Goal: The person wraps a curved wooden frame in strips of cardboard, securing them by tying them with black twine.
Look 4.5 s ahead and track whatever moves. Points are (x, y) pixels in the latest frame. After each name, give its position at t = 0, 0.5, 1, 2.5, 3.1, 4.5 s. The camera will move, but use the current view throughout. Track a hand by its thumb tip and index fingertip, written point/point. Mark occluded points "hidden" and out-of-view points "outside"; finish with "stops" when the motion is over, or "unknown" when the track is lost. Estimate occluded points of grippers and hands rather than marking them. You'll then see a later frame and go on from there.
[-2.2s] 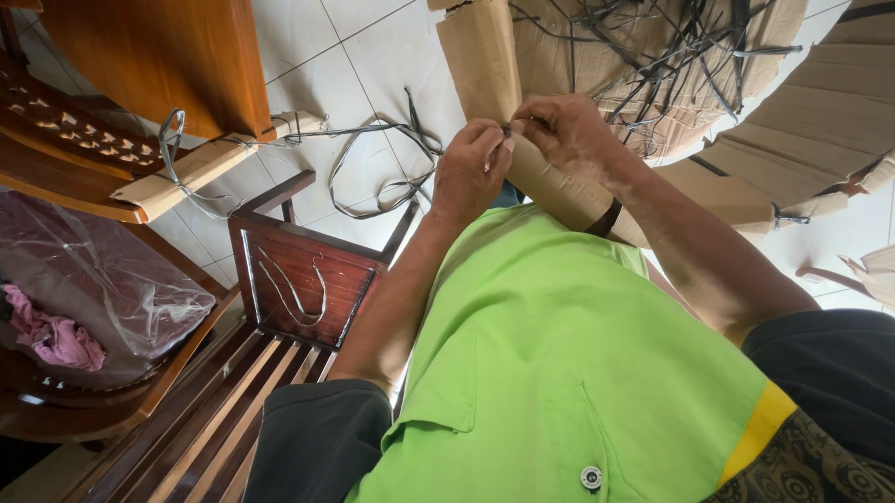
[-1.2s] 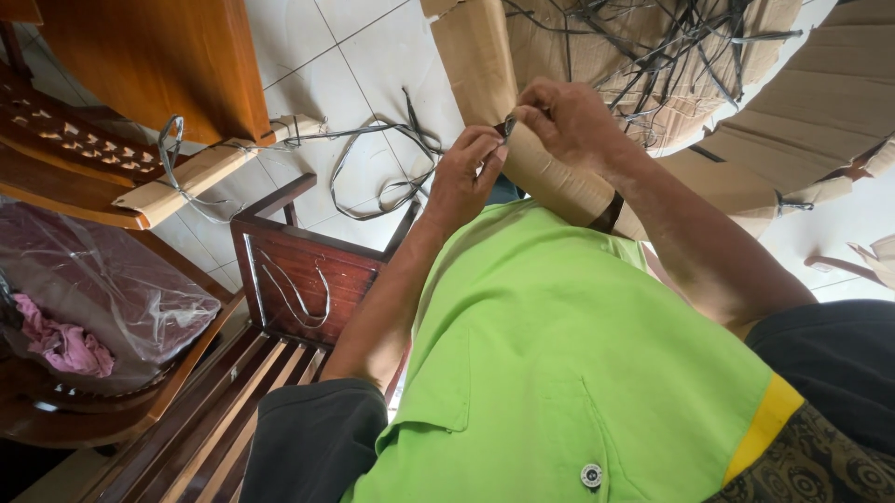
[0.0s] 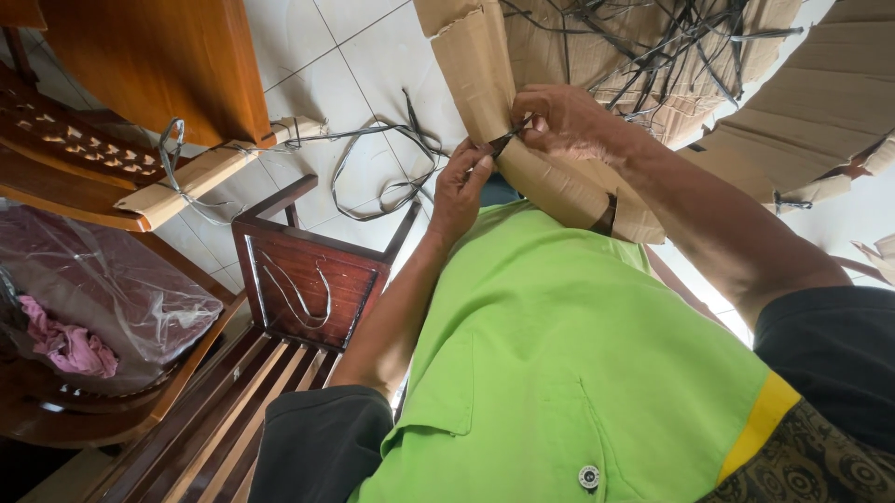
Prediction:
short black twine tie: (503, 140) (507, 144) (509, 142) (488, 103) (490, 114) (494, 121)
left hand: (487, 160)/(497, 161) (492, 156)/(495, 167) (513, 164)/(512, 162) (473, 107)/(472, 116) (495, 144)/(501, 147) (460, 147)/(457, 158)
right hand: (527, 134)/(520, 131) (527, 132)/(524, 133) (524, 145)/(519, 136) (504, 105)/(511, 107) (504, 107)/(508, 106) (530, 93)/(534, 106)

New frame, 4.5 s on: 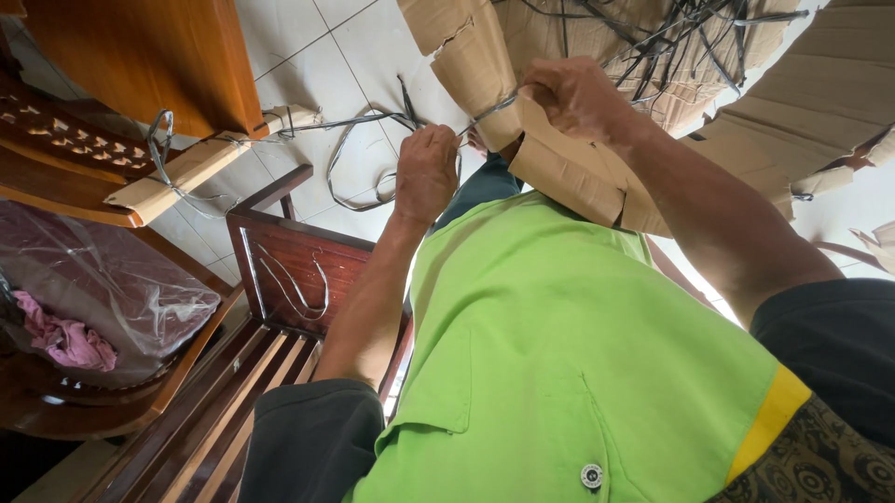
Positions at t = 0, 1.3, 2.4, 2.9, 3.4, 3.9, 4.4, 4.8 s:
short black twine tie: (489, 112) (512, 124) (516, 114) (512, 121) (517, 115) (520, 109) (515, 103) (507, 108)
left hand: (455, 138)/(452, 150) (477, 130)/(474, 145) (501, 133)/(489, 142) (490, 136)/(482, 152) (513, 127)/(509, 137) (508, 126)/(513, 115) (517, 116)/(514, 119) (515, 124)/(514, 125)
right hand: (527, 81)/(531, 95) (548, 105)/(526, 92) (545, 93)/(547, 101) (532, 102)/(529, 107) (544, 95)/(546, 105) (542, 81)/(548, 83) (544, 48)/(572, 63) (516, 111)/(504, 108)

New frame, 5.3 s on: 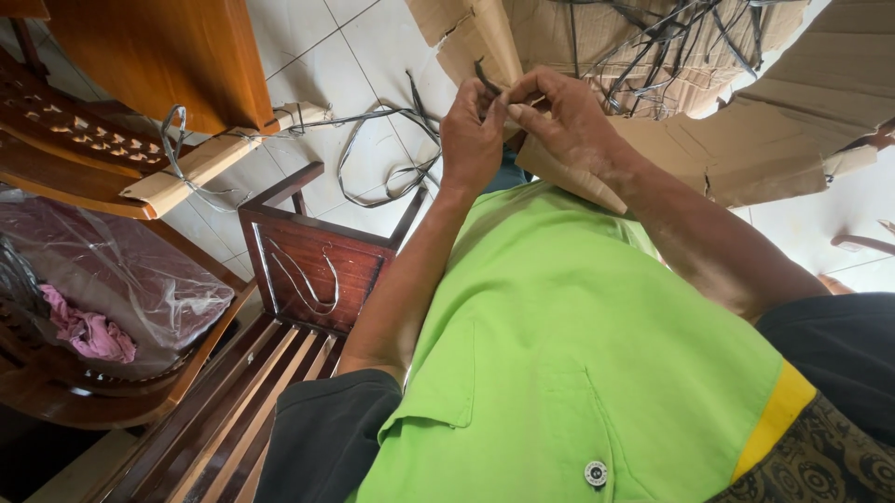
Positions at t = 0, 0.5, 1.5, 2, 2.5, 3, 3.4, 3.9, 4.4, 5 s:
short black twine tie: (498, 92) (499, 95) (501, 106) (499, 102) (501, 103) (510, 112) stops
notched cardboard strip: (590, 179) (590, 179) (590, 179) (590, 179) (590, 179) (611, 135) (673, 134) (714, 139) (694, 156) (699, 175)
left hand: (506, 92)/(497, 107) (504, 118)/(482, 82) (489, 114)/(495, 105) (494, 115)/(494, 106) (473, 128)/(476, 132) (508, 155)/(504, 148) (576, 137)/(522, 135) (573, 149)/(507, 153) (556, 168)/(546, 189) (563, 182)/(561, 195)
right hand: (511, 108)/(510, 106) (509, 105)/(508, 108) (503, 104)/(508, 114) (500, 100)/(504, 113) (516, 76)/(522, 82) (581, 208)/(590, 155) (603, 221)/(610, 160) (703, 216)/(708, 160) (723, 196)/(709, 176) (665, 203)/(643, 175)

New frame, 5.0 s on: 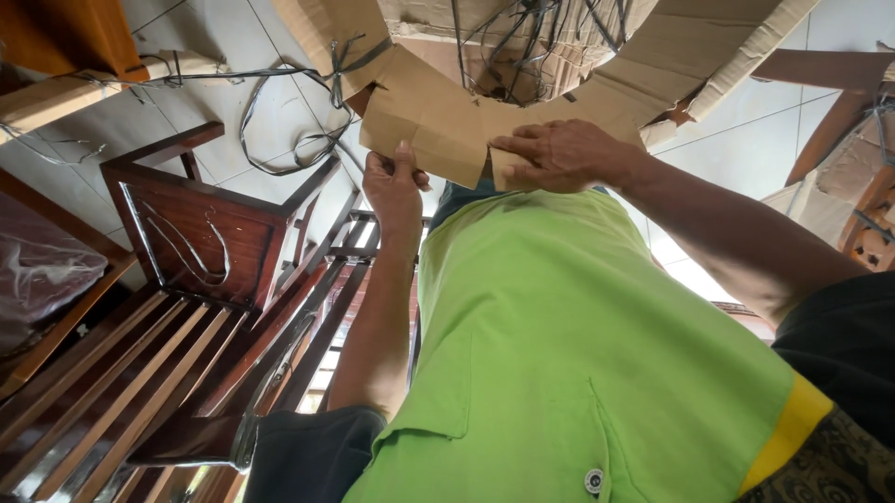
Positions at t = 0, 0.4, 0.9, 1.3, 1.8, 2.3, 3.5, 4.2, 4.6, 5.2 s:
notched cardboard strip: (468, 129) (477, 126) (483, 129) (479, 122) (460, 107) (464, 113) (467, 118) (474, 100) (476, 81) (484, 126)
left hand: (403, 142)/(405, 157) (494, 120)/(469, 109) (485, 125)/(460, 140) (475, 130)/(460, 144) (457, 122)/(451, 139) (445, 119)/(438, 131) (433, 147)/(371, 146) (437, 159)/(392, 158) (431, 130)/(384, 145) (430, 137)/(381, 137)
right hand: (497, 169)/(491, 142) (498, 168)/(493, 142) (500, 142)/(502, 135) (452, 114)/(443, 109) (415, 66)/(426, 84) (422, 56)/(428, 97) (425, 59)/(437, 97) (459, 80)/(472, 71) outside/(553, 5) outside

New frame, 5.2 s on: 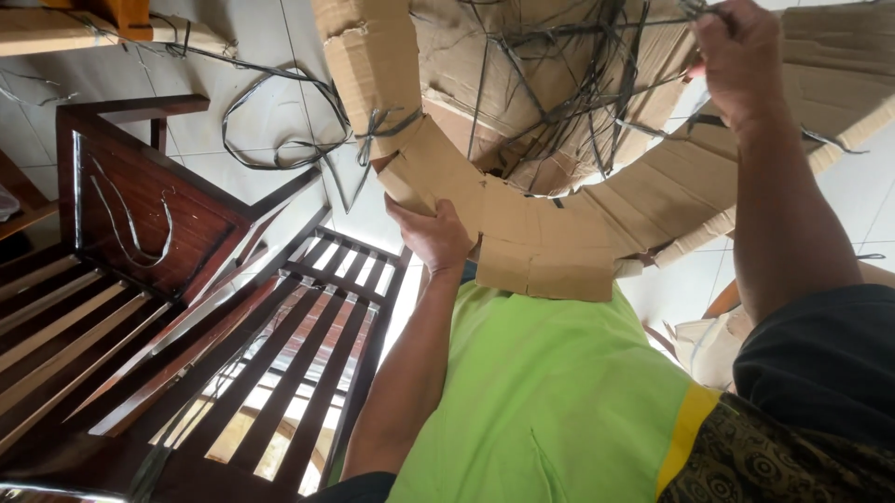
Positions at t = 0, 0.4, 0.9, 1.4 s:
notched cardboard strip: (496, 224) (495, 225) (491, 201) (481, 205)
long black twine strand: (657, 63) (659, 84) (579, 106) (536, 120)
right hand: (705, 21)/(692, 27) (696, 53)/(738, 17) (534, 95)/(518, 67) (500, 110)/(502, 109)

